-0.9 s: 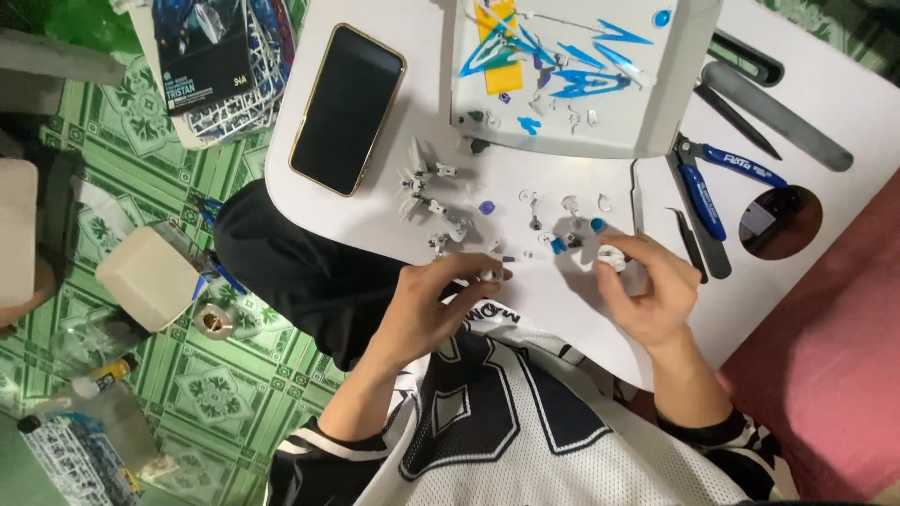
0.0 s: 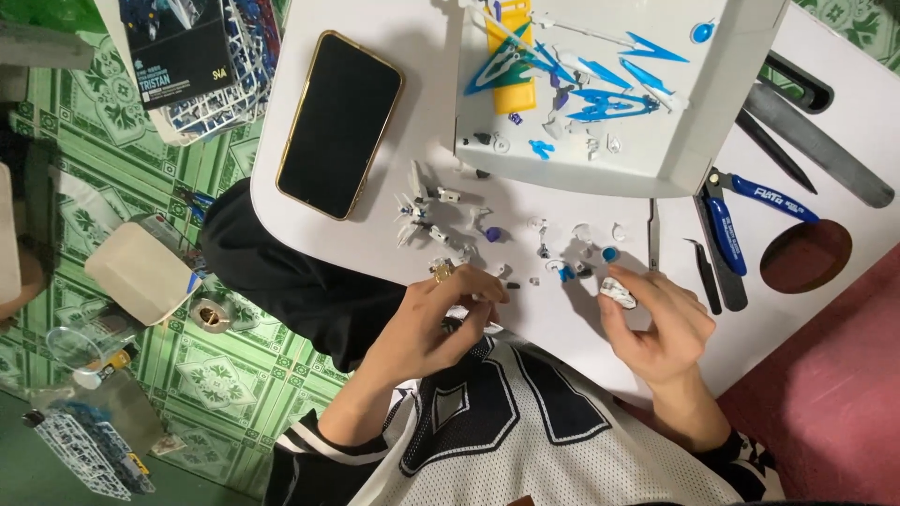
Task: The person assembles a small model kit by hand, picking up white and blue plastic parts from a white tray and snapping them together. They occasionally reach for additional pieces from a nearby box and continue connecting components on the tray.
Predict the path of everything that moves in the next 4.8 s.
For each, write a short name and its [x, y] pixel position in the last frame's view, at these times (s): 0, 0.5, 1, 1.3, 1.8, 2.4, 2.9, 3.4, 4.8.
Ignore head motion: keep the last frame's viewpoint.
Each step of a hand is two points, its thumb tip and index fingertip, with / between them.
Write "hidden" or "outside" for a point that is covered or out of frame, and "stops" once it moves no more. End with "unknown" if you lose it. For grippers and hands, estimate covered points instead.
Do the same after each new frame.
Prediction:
small white model sub-assembly: [617, 292] [607, 302] [618, 302] [609, 297] [600, 291] [592, 301] stops
left hand: [485, 310]/[497, 307] [461, 305]/[477, 295] [521, 112]/[524, 104] [440, 186]/[491, 149] [414, 277]/[461, 276] [542, 163]/[542, 173] [505, 64]/[513, 105] [591, 128]/[577, 102] [602, 88]/[589, 104]
right hand: [599, 288]/[606, 274] [592, 297]/[599, 280] [612, 295]/[620, 281] [606, 296]/[614, 281] [595, 295]/[599, 280] [583, 302]/[593, 289] [594, 299]/[600, 282] stops

